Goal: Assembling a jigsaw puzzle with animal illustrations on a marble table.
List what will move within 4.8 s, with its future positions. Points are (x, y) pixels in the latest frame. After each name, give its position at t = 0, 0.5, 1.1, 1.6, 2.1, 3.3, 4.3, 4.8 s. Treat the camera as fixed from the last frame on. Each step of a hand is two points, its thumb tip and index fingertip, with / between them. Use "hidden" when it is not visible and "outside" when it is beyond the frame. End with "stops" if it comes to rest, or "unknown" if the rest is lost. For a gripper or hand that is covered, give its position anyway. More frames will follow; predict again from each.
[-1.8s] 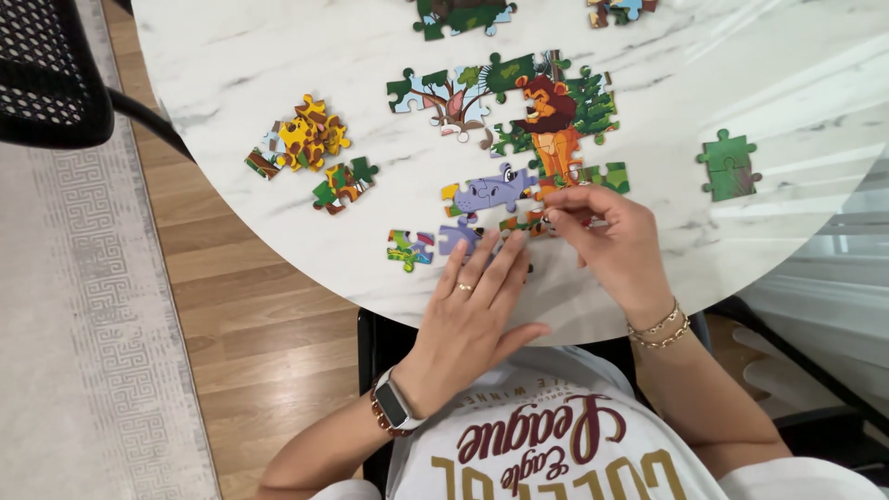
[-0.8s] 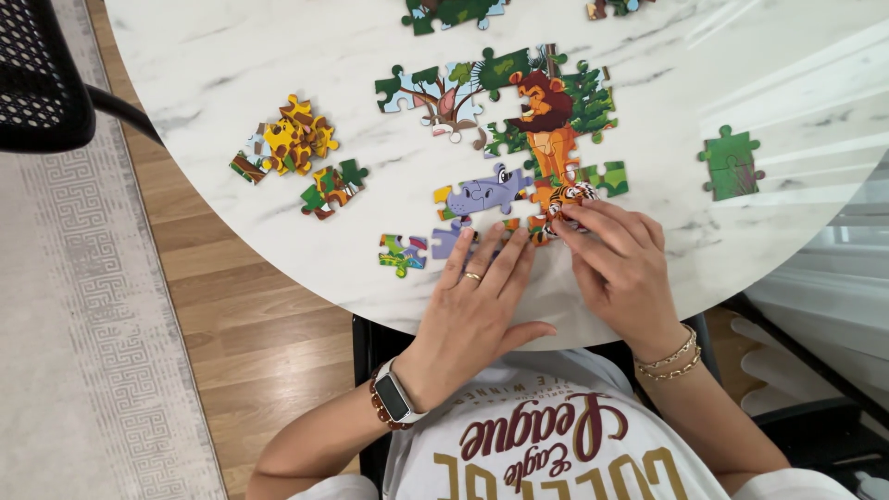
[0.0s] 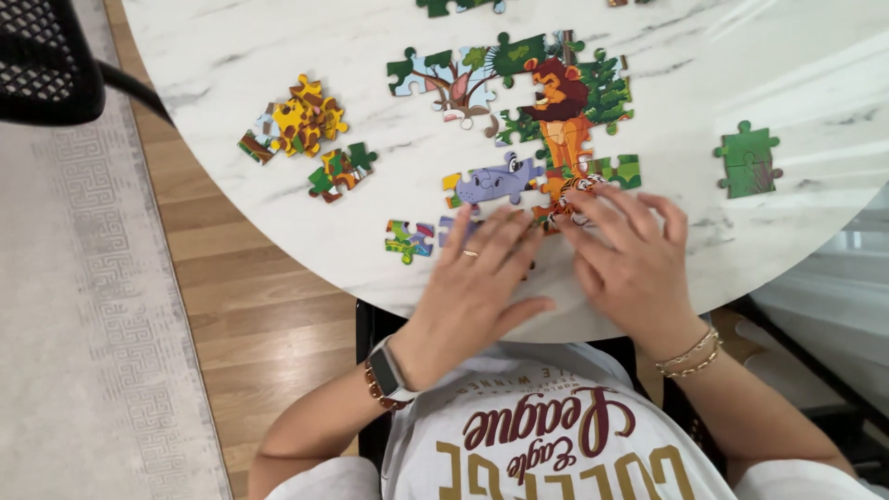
purple puzzle piece with tiger back: hidden (506, 272) (509, 270) (532, 269) (538, 266) (483, 233) (483, 228) (491, 225)
green multicolored puzzle piece: (410, 239) (410, 239) (410, 239) (410, 239) (410, 239) hidden hidden (384, 238)
left hand: (550, 305)/(532, 229) (501, 297)/(498, 247) (493, 296)/(490, 259) (521, 294)/(515, 245) (531, 280)/(523, 244) (458, 225)/(466, 217) (470, 218)/(471, 191) (483, 283)/(462, 216)
right hand: (585, 243)/(563, 217) (525, 289)/(531, 253) (536, 284)/(547, 263) (569, 263)/(566, 249) (571, 257)/(568, 241) (563, 257)/(552, 242) (507, 273)/(496, 235) (512, 273)/(508, 226)

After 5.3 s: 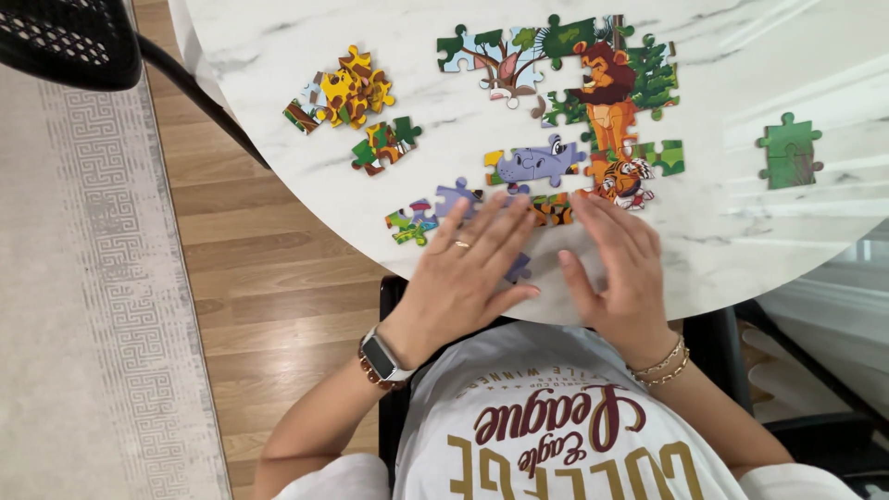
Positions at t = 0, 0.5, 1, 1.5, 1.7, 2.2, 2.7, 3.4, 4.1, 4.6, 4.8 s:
hippo face puzzle section: (533, 162) (533, 162) (533, 162) (535, 165) (529, 168) (510, 167) (499, 166) (500, 158) (503, 155) (496, 159) (490, 158)
left hand: (537, 287)/(527, 209) (557, 305)/(544, 221) (560, 296)/(539, 219) (543, 251)/(528, 180) (538, 263)/(512, 179) (506, 214)/(491, 161) (484, 189)/(477, 154) (477, 172)/(474, 138) (474, 167)/(483, 145) (460, 165)/(477, 121) (462, 168)/(474, 116)
right hand: (560, 257)/(572, 203) (575, 252)/(574, 211) (579, 253)/(575, 211) (575, 255)/(572, 214) (596, 255)/(596, 215) (668, 227)/(673, 205) (668, 227)/(673, 207) (659, 226)/(667, 205) (657, 222)/(663, 205) (655, 219)/(659, 203) (654, 214)/(657, 193)

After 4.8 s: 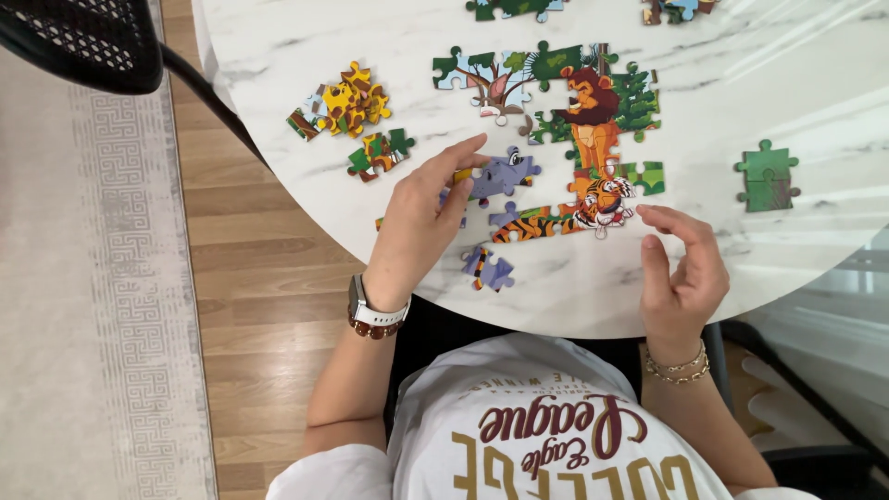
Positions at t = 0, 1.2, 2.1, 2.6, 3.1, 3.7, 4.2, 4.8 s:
hippo face puzzle section: (496, 174) (501, 170) (486, 176) (484, 178) (486, 175) (439, 140) (449, 139) (459, 149)
left hand: (468, 183)/(482, 135) (484, 180)/(496, 138) (459, 176)/(462, 141) (472, 184)/(476, 149) (474, 181)/(474, 142) (423, 146)/(411, 107) (433, 148)/(420, 109) (448, 154)/(440, 114)
right hand: (648, 236)/(652, 216) (540, 175)/(549, 156) (529, 168)/(523, 161) (528, 165)/(523, 160) (530, 163)/(528, 153) (478, 225)/(482, 187) (479, 222)/(483, 187) (519, 283)/(530, 249)

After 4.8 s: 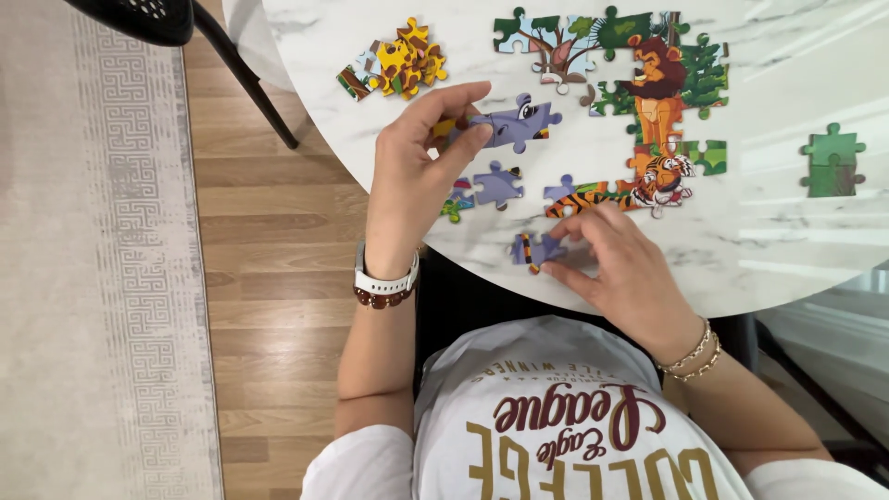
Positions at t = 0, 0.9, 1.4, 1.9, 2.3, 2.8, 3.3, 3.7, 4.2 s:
hippo face puzzle section: (500, 126) (526, 192) (514, 181) (528, 186) (515, 165) (520, 176) (520, 214) (520, 214) (512, 178)
purple puzzle piece with tiger tail: (535, 250) (530, 218) (525, 216) stops
left hand: (489, 131)/(485, 88) (507, 188)/(532, 149) (494, 178)/(516, 138) (511, 180)/(534, 144) (495, 160)/(514, 122) (497, 169)/(514, 133) (500, 211)/(515, 175) (499, 209)/(513, 173) (501, 181)/(502, 146)
right hand: (547, 270)/(561, 236) (564, 214)/(561, 190) (551, 209)/(550, 176) (555, 203)/(551, 179) (542, 194)/(547, 174) (535, 233)/(556, 190) (551, 232)/(549, 191) (560, 239)/(555, 195) (572, 227)/(568, 201)

